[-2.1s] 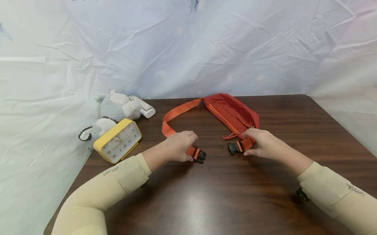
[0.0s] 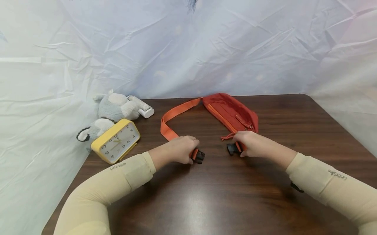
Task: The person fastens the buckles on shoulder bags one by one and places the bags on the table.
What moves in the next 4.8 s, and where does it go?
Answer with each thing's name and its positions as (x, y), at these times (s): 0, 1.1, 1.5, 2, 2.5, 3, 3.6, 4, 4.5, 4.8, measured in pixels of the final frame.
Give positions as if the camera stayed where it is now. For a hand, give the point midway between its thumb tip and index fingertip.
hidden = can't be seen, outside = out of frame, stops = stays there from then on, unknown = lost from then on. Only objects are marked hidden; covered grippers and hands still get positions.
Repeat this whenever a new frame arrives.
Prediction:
left hand: (196, 157) (196, 158) (196, 156) (198, 155) (200, 154) (200, 153) (202, 152) stops
right hand: (239, 150) (237, 150) (238, 149) (236, 149) (233, 149) (232, 148) (229, 149) (227, 149) stops

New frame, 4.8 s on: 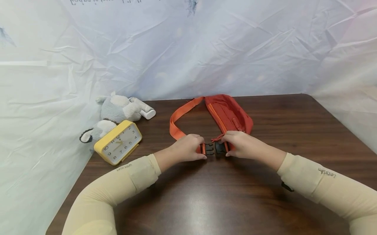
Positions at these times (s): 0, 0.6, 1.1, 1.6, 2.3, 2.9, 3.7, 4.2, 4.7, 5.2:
right hand: (225, 151) (224, 150) (222, 151) (220, 150) (219, 148) stops

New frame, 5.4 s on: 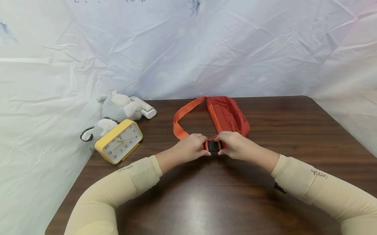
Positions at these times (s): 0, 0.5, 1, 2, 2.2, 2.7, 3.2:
left hand: (210, 150) (210, 151) (209, 154) (209, 159) stops
right hand: (218, 149) (218, 150) (218, 153) (218, 157) stops

